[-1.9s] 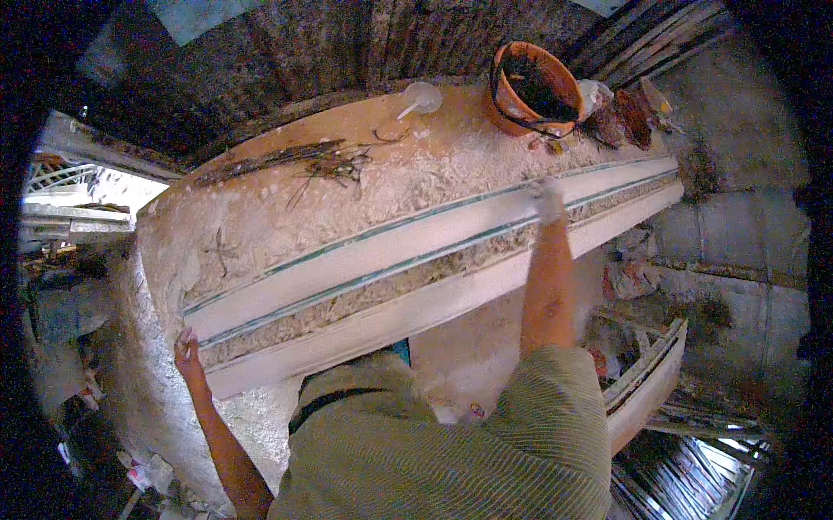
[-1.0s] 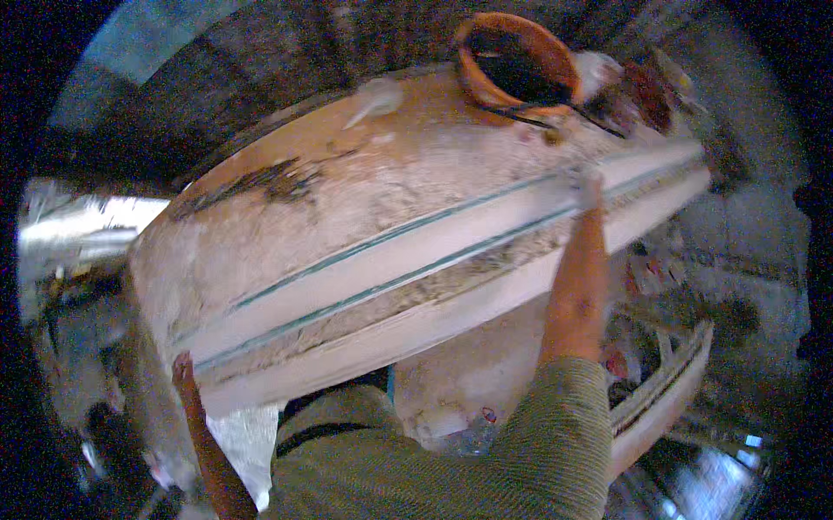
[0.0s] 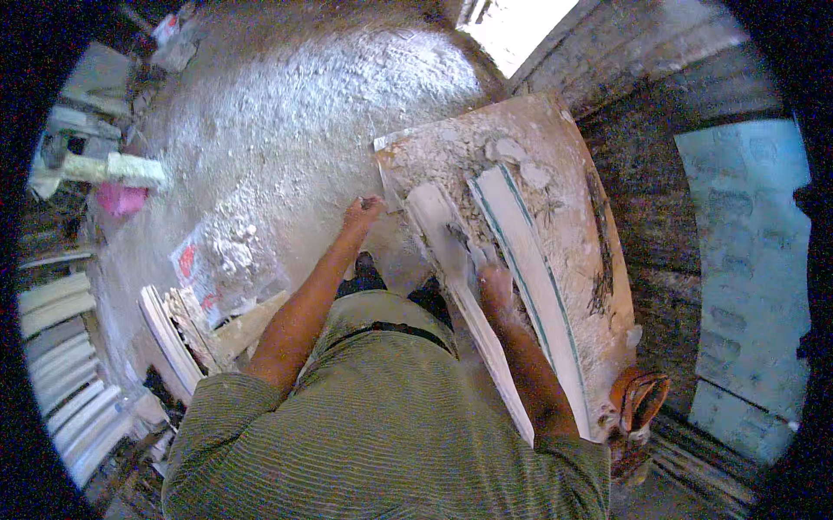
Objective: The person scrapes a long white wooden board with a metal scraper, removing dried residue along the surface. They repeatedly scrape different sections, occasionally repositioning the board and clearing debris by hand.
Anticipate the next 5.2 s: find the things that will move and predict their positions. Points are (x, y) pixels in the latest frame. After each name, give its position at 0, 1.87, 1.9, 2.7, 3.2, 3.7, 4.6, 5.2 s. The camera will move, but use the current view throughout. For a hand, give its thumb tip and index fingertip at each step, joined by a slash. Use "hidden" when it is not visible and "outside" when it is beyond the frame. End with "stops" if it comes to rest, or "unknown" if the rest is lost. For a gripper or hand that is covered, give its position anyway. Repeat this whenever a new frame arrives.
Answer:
metal scraper: (465, 243) (435, 205) (436, 204) (440, 195) (457, 192) (478, 217) (484, 267) (471, 233)
left hand: (382, 202)/(378, 202) (414, 224)/(402, 227) (414, 223)/(403, 226) (417, 208)/(402, 200) (408, 174)/(400, 168) (417, 190)/(417, 185) (401, 123)/(401, 123) (427, 193)/(415, 184)
right hand: (473, 265)/(470, 244) (457, 221)/(456, 219) (460, 223)/(458, 220) (467, 210)/(470, 212) (468, 211)/(472, 203) (471, 220)/(477, 216) (478, 280)/(485, 280) (465, 239)/(472, 239)

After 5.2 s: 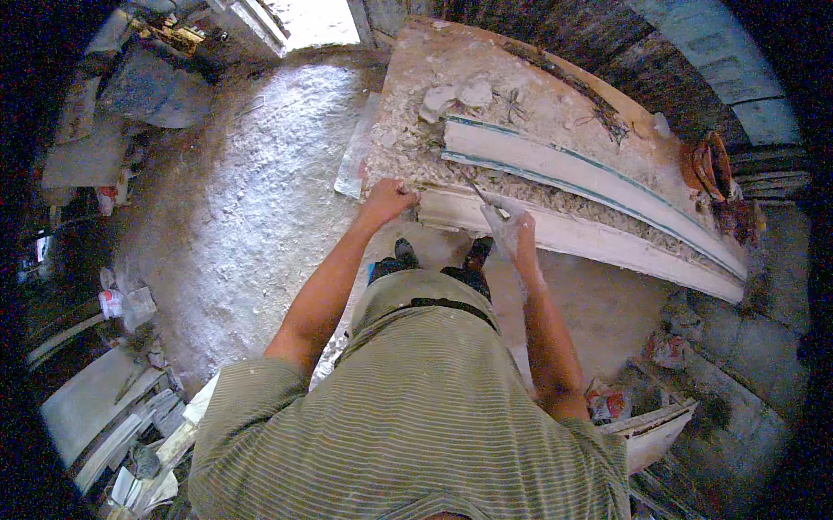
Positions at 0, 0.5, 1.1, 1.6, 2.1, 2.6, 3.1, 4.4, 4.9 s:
metal scraper: (484, 198) (473, 200) (407, 143) (408, 142) (407, 143) (409, 143) (407, 143) (585, 235) (596, 237)
left hand: (420, 199)/(405, 201) (419, 198)/(408, 195) (409, 195)/(404, 194) (399, 192)/(393, 175) (409, 211)/(405, 198) (404, 215)/(399, 202) (335, 194)/(328, 202) (484, 243)/(474, 222) (482, 242)/(464, 220)
right hand: (486, 208)/(489, 200) (479, 214)/(482, 202) (427, 176)/(418, 150) (427, 174)/(421, 150) (426, 177)/(420, 151) (428, 177)/(421, 153) (425, 177)/(419, 152) (590, 245)/(587, 230) (613, 248)/(608, 234)

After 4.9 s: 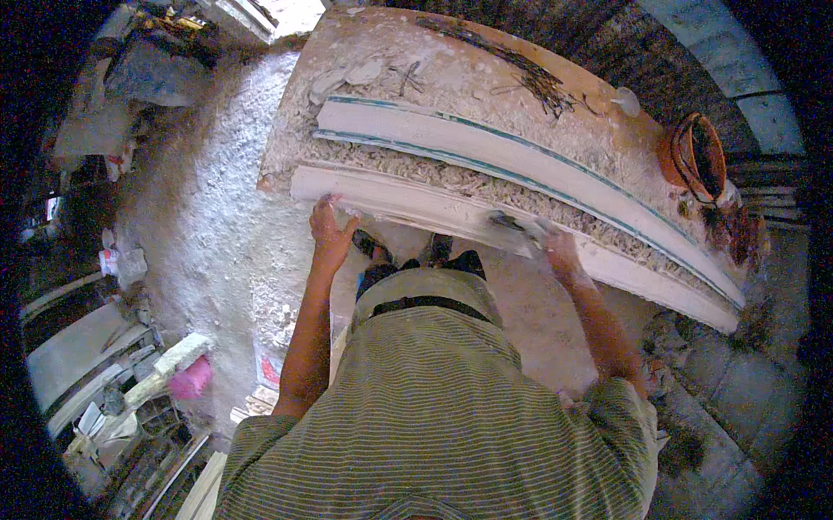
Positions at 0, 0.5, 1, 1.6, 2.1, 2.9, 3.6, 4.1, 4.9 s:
metal scraper: (510, 224) (492, 214) (483, 210) (388, 181) (386, 168) (285, 160) (337, 164) (369, 169) (472, 203)
left hand: (356, 219)/(337, 195) (357, 217)/(329, 190) (360, 220)/(333, 194) (360, 215)/(336, 193) (334, 215)/(331, 197) (288, 172)/(305, 182) (317, 180)/(327, 166) (350, 181)/(353, 167) (454, 203)/(473, 197)
right hand: (534, 239)/(526, 221) (506, 221)/(492, 207) (498, 214)/(483, 203) (409, 186)/(408, 183) (390, 185)/(391, 174) (303, 188)/(304, 171) (449, 266)/(459, 262) (455, 367)/(467, 365) (477, 349)/(479, 345)

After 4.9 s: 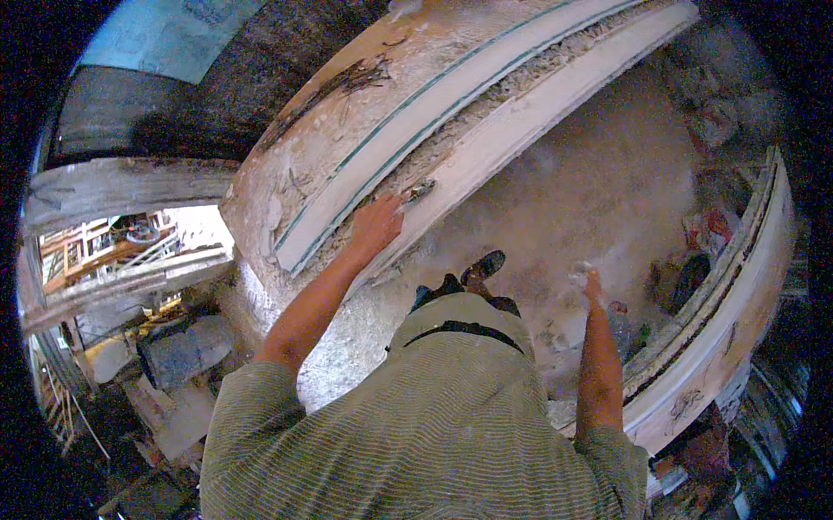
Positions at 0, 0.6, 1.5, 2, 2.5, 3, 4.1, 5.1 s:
metal scraper: (416, 192) (433, 176) (439, 169) (483, 133) (529, 91) (523, 144) (415, 238) (442, 207)
left hand: (407, 208)/(412, 189) (415, 195)/(414, 183) (430, 191)/(424, 191) (485, 149)/(477, 140) (534, 125)/(515, 109) (471, 208)/(476, 199) (421, 245)/(419, 236) (395, 287)/(391, 276)
right hand: (575, 270)/(574, 265) (570, 265)/(570, 257) (539, 115)/(534, 124) (573, 109)/(572, 107) (536, 114)/(536, 115) (554, 131)/(535, 132) (450, 207)/(436, 207) (458, 206)/(453, 197)

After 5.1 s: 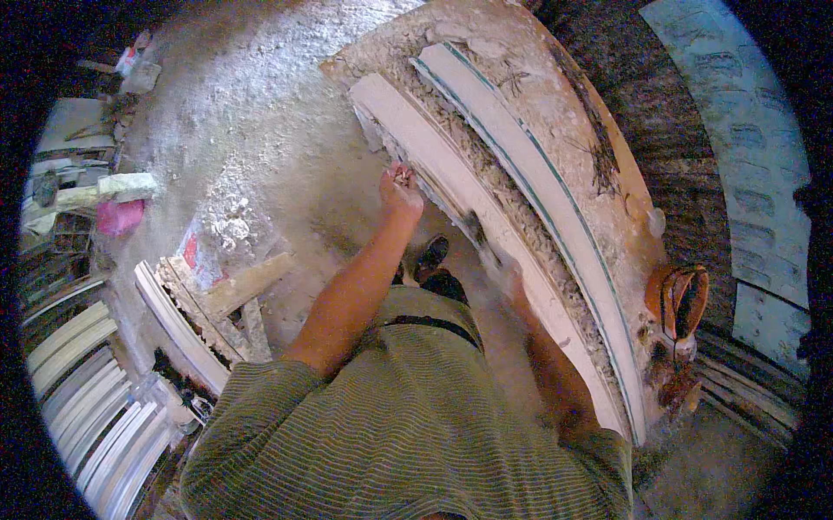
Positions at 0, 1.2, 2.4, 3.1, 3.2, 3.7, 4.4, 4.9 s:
metal scraper: (478, 233) (386, 119) (330, 87) (443, 210) (468, 236) (507, 267) (528, 295) (538, 312)
left hand: (384, 169)/(396, 163) (357, 119)/(365, 114) (325, 111)/(342, 113) (416, 199)/(437, 193) (444, 221)/(462, 220) (498, 269)/(495, 254) (517, 296)/(521, 279) (535, 313)/(538, 298)
right hand: (480, 251)/(485, 243) (385, 134)/(392, 130) (350, 142)/(358, 108) (487, 299)/(484, 294) (495, 304)/(490, 299) (528, 337)/(532, 320) (540, 355)/(546, 342) (552, 366)/(558, 359)

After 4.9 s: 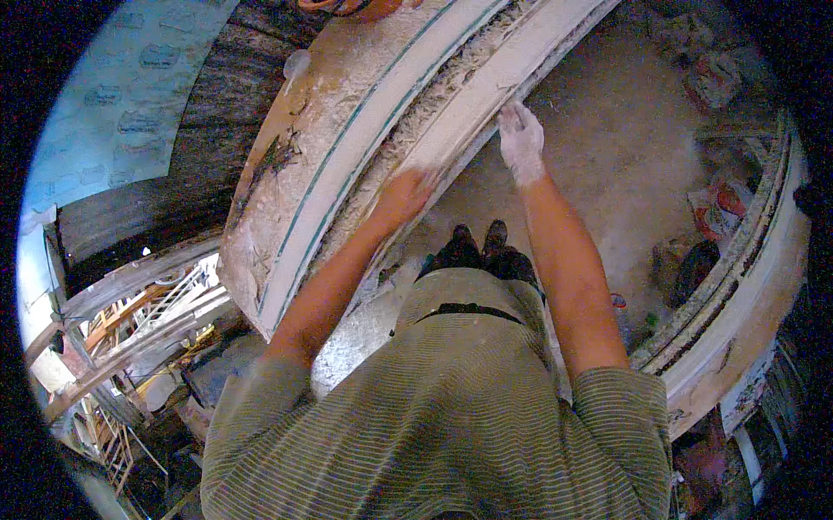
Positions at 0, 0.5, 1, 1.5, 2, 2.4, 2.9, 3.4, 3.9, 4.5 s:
metal scraper: (436, 174) (487, 125) (449, 169) (483, 119) (565, 33) (543, 52) (589, 2) outside stops
left hand: (432, 186)/(423, 178) (469, 151)/(465, 143) (434, 198)/(430, 185) (480, 138)/(472, 131) (567, 48)/(556, 53) (545, 65)/(530, 66) (597, 8)/(579, 9) outside outside outside
right hand: (524, 111)/(515, 103) (531, 153)/(520, 144) (537, 116)/(522, 108) (559, 81)/(546, 81) (589, 49)/(578, 44) (594, 30)/(586, 32) (615, 4)/(607, 2) outside outside outside

